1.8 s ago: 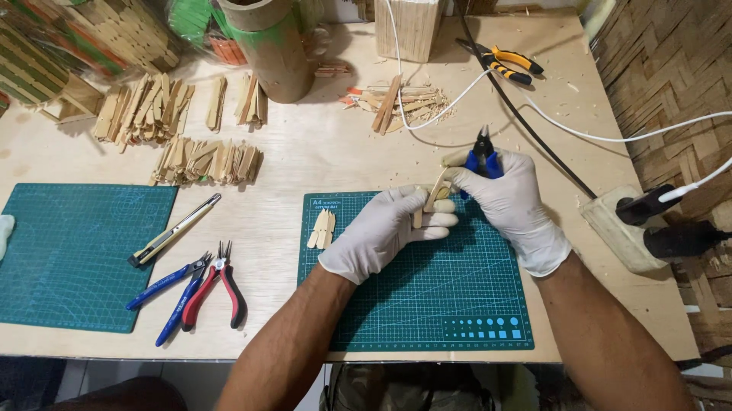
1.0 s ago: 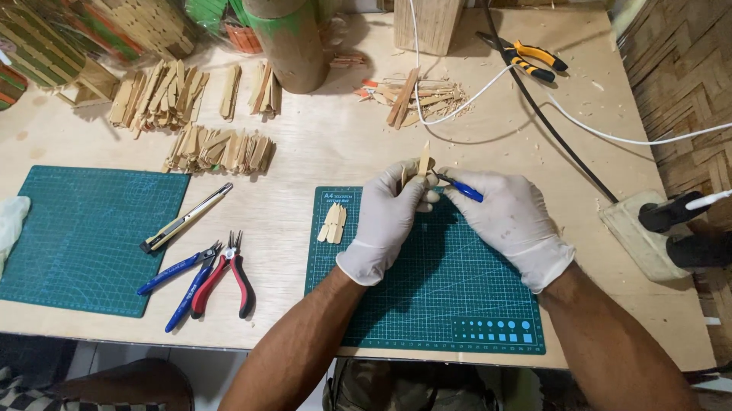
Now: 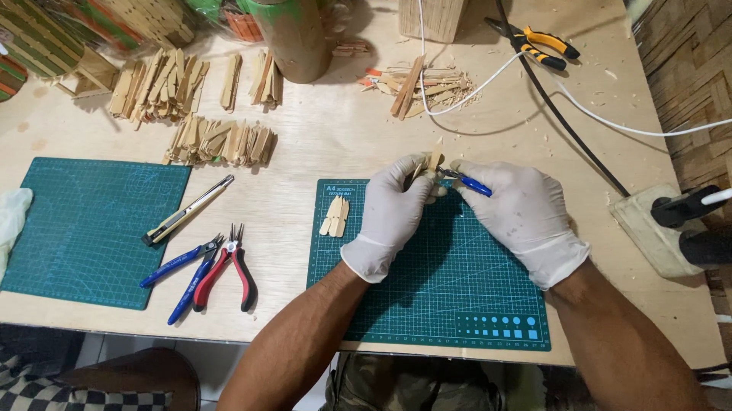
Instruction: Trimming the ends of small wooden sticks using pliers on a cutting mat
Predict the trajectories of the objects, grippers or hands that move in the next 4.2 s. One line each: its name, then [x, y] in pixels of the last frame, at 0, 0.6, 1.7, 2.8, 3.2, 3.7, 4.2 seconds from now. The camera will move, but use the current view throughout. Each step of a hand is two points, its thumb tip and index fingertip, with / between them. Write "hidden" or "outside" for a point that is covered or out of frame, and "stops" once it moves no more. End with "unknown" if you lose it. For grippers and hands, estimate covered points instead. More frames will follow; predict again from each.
right hand: [464, 189]/[457, 168] [461, 186]/[459, 178] [461, 187]/[455, 170] [459, 189]/[457, 178] [456, 184]/[453, 176] [455, 184]/[457, 179] [447, 185]/[459, 180]

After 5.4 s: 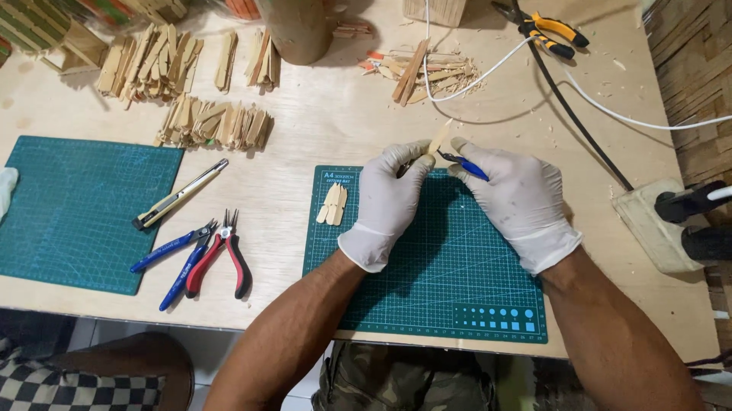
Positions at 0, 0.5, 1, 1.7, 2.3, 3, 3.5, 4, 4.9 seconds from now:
blue-handled flush cutters: [467, 166] [471, 169] [471, 169] [468, 168] [471, 167] [501, 139] [499, 140] [504, 139] [473, 167]
small pale wooden stick: [437, 143] [441, 149] [440, 152] [441, 153] [436, 149] [461, 161] [459, 166] [460, 171] [438, 141]
left hand: [433, 157]/[428, 145] [438, 165]/[433, 147] [436, 167]/[432, 153] [437, 171]/[435, 153] [433, 164]/[430, 149] [466, 180]/[468, 171] [469, 180]/[459, 167] [447, 174]/[453, 165] [444, 161]/[446, 148]
right hand: [453, 169]/[454, 147] [459, 173]/[460, 162] [460, 172]/[464, 170] [458, 173]/[482, 175] [451, 176]/[468, 166] [460, 152]/[470, 152] [458, 160]/[467, 154] [464, 163]/[472, 159] [459, 168]/[454, 149]

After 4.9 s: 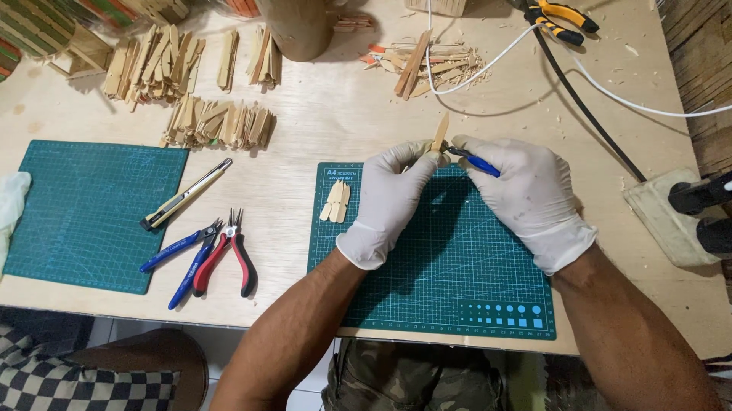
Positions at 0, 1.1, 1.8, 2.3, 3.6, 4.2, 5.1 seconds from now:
right hand: [462, 163]/[456, 143] [463, 160]/[463, 148] [459, 158]/[461, 134] [462, 166]/[457, 141] [468, 168]/[471, 159] [468, 166]/[486, 162] [464, 159]/[479, 155]

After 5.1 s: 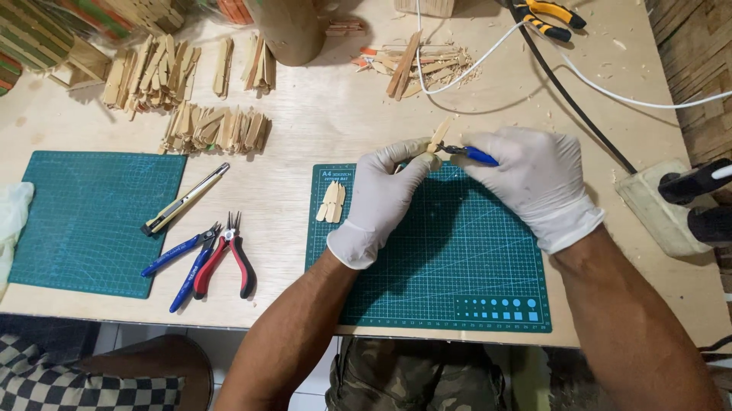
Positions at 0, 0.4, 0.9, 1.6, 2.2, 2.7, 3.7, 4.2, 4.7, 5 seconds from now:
blue-handled flush cutters: [474, 154] [479, 153] [481, 137] [484, 137] [482, 136] [494, 138] [488, 140] [476, 152] [472, 166] [466, 166]
small pale wooden stick: [437, 139] [432, 133] [448, 146] [416, 128] [327, 207] stops
small pale wooden stick: hidden hidden hidden hidden hidden hidden [451, 170] [433, 150] stops
left hand: [437, 159]/[438, 142] [446, 157]/[435, 139] [452, 167]/[446, 154] [417, 146]/[414, 136] [328, 220]/[319, 209] [413, 126]/[426, 119] [455, 175]/[459, 166] [447, 167]/[441, 145] [444, 167]/[439, 149] [440, 167]/[438, 149]
right hand: [456, 156]/[471, 152] [453, 156]/[458, 153] [440, 159]/[448, 149] [455, 161]/[467, 161] [458, 157]/[458, 156] [449, 151]/[454, 141] [452, 154]/[470, 160] [448, 148]/[448, 130] [457, 166]/[450, 145] [455, 166]/[447, 143]

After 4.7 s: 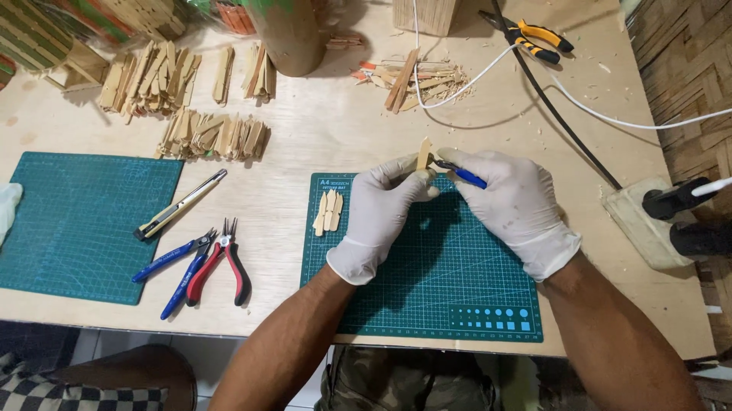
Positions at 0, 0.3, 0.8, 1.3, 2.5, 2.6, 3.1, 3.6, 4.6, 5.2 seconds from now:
left hand: [437, 174]/[432, 156] [433, 173]/[431, 157] [430, 172]/[428, 154] [428, 173]/[427, 157] [430, 176]/[427, 155] [430, 176]/[429, 156] [429, 177]/[428, 155] [432, 176]/[429, 152] [420, 158]/[432, 147] [429, 164]/[424, 148]
right hand: [450, 173]/[443, 153] [448, 173]/[440, 151] [445, 171]/[437, 154] [446, 178]/[439, 161] [447, 177]/[439, 153] [447, 178]/[439, 155] [445, 178]/[441, 163] [447, 178]/[455, 168] [445, 167]/[464, 168] [444, 165]/[441, 145]

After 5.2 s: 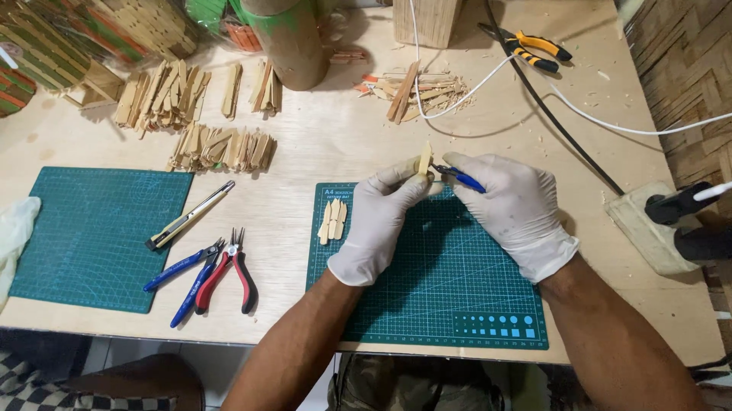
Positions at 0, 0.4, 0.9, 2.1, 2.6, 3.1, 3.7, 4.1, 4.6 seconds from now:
left hand: [434, 177]/[429, 161] [431, 178]/[428, 163] [432, 179]/[430, 166] [432, 177]/[430, 166] [426, 174]/[422, 152] [418, 174]/[419, 154] [428, 176]/[425, 154] stops
right hand: [450, 177]/[446, 158] [449, 183]/[445, 165] [448, 181]/[449, 170] [444, 179]/[467, 175] [452, 180]/[447, 162] [447, 185]/[446, 172] [446, 186]/[452, 179] stops

